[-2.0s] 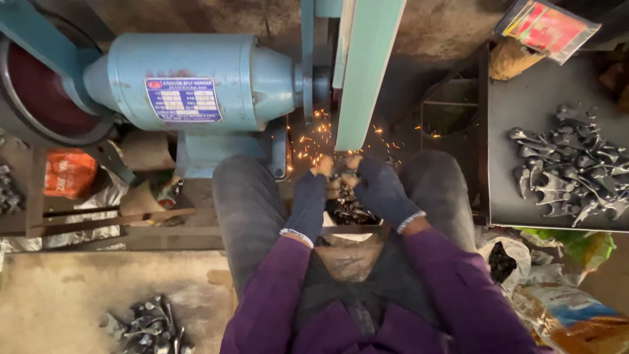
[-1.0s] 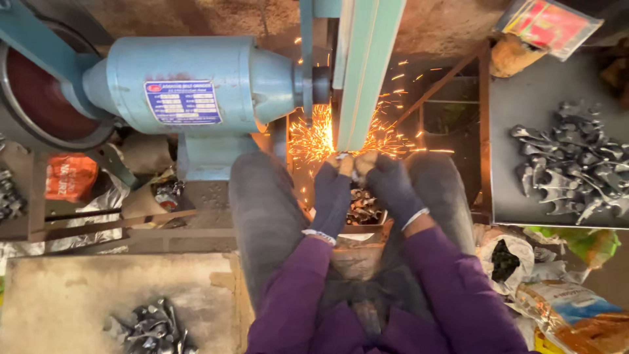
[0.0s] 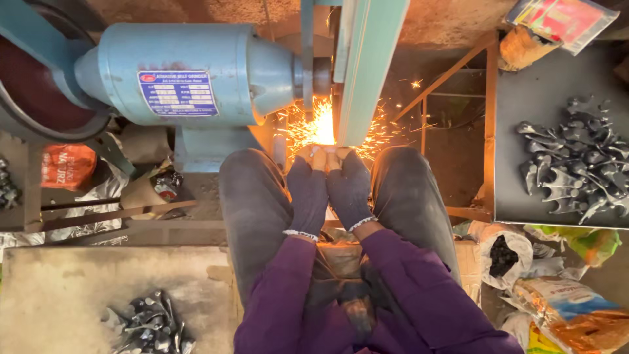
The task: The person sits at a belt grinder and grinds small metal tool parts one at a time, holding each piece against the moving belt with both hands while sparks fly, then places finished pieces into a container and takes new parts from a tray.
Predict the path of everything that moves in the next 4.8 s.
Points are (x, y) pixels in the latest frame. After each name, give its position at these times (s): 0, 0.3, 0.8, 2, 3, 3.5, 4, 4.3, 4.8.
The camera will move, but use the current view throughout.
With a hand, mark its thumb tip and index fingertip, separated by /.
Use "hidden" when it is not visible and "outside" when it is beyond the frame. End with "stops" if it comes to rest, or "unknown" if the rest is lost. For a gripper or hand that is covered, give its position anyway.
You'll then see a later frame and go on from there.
small forked metal part: (327, 148) (339, 163) (348, 161) (345, 160) hidden hidden hidden hidden hidden
small forked metal part: (535, 133) (535, 133) (535, 133) (535, 133) (535, 133) (355, 169) (350, 154) (376, 135) (348, 150)
left hand: (320, 153)/(320, 151) (326, 157)/(331, 162) (334, 163)/(343, 165) (331, 151)/(348, 154) (360, 185)/(349, 169) (336, 168)/(339, 161) (341, 154)/(348, 156) (372, 151)/(370, 153) (336, 150)/(341, 149)
right hand: (330, 156)/(333, 157) (344, 169)/(341, 164) (348, 171)/(335, 154) (340, 155)/(337, 156) (470, 135)/(484, 117) (349, 183)/(359, 162) (354, 163)/(344, 164) (384, 137)/(388, 121) (348, 159)/(344, 164)

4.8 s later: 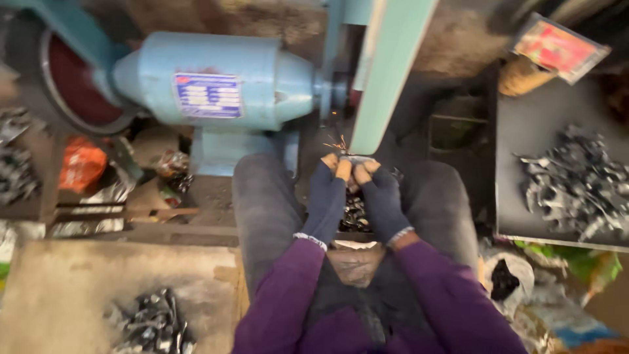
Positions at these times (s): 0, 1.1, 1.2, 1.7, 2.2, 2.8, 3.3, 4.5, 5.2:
small forked metal part: (357, 161) (370, 162) (371, 162) (352, 164) (365, 161) (337, 158) (359, 174) (358, 170) (355, 164)
left hand: (345, 161)/(349, 161) (369, 160)/(374, 172) (369, 159)/(372, 172) (350, 164)/(351, 170) (356, 162)/(360, 163) (328, 164)/(324, 158) (358, 189)/(357, 186) (345, 174)/(361, 181) (349, 167)/(348, 164)
right hand: (357, 170)/(353, 174) (378, 170)/(371, 173) (376, 169)/(368, 175) (355, 186)/(352, 174) (367, 167)/(363, 167) (340, 165)/(342, 168) (355, 198)/(354, 168) (354, 181)/(347, 168) (356, 169)/(355, 164)

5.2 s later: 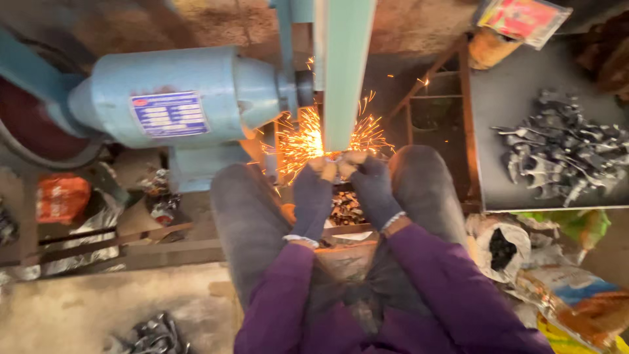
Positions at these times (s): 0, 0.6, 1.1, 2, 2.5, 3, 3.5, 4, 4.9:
small forked metal part: (514, 133) (438, 165) (359, 199) (357, 147) (331, 155) (333, 177) (353, 156) (338, 158) (317, 154)
left hand: (331, 163)/(330, 161) (348, 201)/(339, 186) (303, 163)/(303, 160) (355, 157)/(352, 155) (320, 154)/(320, 151) (321, 169)/(325, 167) (351, 159)/(355, 163) (338, 159)/(341, 158) (312, 158)/(308, 162)
right hand: (338, 165)/(336, 160) (497, 106)/(500, 96) (422, 211)/(361, 210) (367, 142)/(369, 130) (334, 162)/(338, 161) (338, 177)/(341, 167) (357, 168)/(352, 176) (345, 176)/(349, 178) (323, 163)/(326, 164)

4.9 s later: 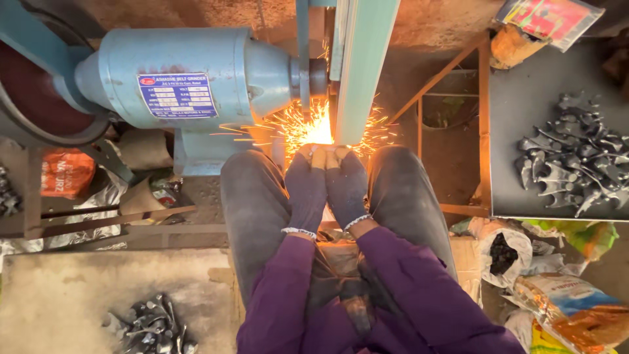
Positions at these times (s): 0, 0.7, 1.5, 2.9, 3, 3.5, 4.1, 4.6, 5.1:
small forked metal part: (325, 147) (351, 164) (346, 173) (339, 166) hidden hidden hidden hidden hidden
small forked metal part: hidden hidden hidden hidden hidden (369, 163) (353, 152) (367, 143) (337, 148)
left hand: (320, 150)/(315, 153) (341, 175)/(344, 173) (338, 172)/(345, 173) (338, 169)/(332, 158) (352, 181)/(338, 164) (348, 167)/(349, 161) (343, 153)/(350, 151) (360, 156)/(359, 149) (324, 149)/(323, 147)
right hand: (330, 155)/(333, 156) (342, 193)/(341, 157) (342, 200)/(348, 158) (371, 169)/(368, 154) (446, 136)/(455, 118) (386, 153)/(391, 145) (357, 163)/(355, 159) (374, 144)/(377, 131) (338, 155)/(342, 153)

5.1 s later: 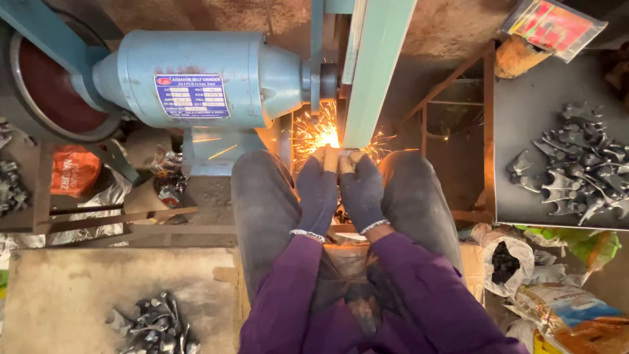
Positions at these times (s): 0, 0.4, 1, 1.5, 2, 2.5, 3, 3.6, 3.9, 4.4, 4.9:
small forked metal part: (343, 151) (342, 163) (363, 157) (352, 156) (354, 153) (331, 152) (353, 168) (350, 166) (352, 180) (350, 161) (350, 155)
left hand: (330, 152)/(328, 150) (328, 169)/(331, 167) (363, 156)/(367, 164) (350, 158)/(355, 160) (345, 156)/(346, 151) (322, 156)/(323, 156) (355, 180)/(354, 181) (351, 179)/(348, 177) (343, 173)/(355, 180) (338, 154)/(352, 164) (343, 162)/(342, 158)
right hand: (344, 159)/(348, 157) (348, 165)/(351, 159) (366, 165)/(359, 174) (361, 161)/(356, 162) (357, 165)/(359, 160) (334, 159)/(337, 161) (348, 195)/(344, 161) (341, 197)/(344, 159) (345, 196)/(341, 163) (346, 158)/(342, 172) (351, 162)/(348, 155)

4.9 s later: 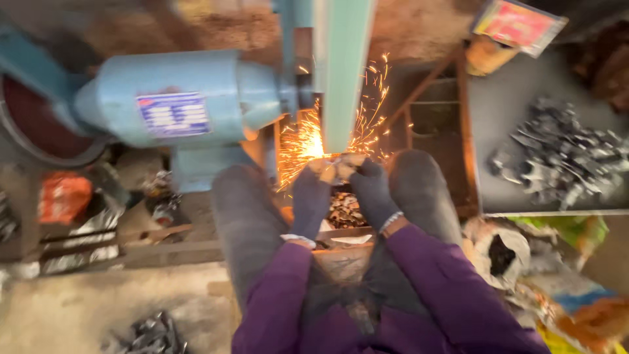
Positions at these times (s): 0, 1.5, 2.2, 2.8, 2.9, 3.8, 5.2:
small forked metal part: hidden (360, 145) (335, 159) (336, 178) (338, 182) (341, 161) (328, 173)
left hand: (330, 168)/(329, 164) (355, 158)/(360, 155) (325, 161)/(325, 156) (320, 167)/(323, 170) (330, 169)/(329, 167) (337, 162)/(342, 162) (316, 171)/(323, 171)
right hand: (337, 168)/(334, 161) (366, 146)/(371, 128) (339, 166)/(341, 165) (341, 183)/(344, 175) (345, 185)/(344, 187) (347, 172)/(347, 169) (333, 172)/(332, 167)

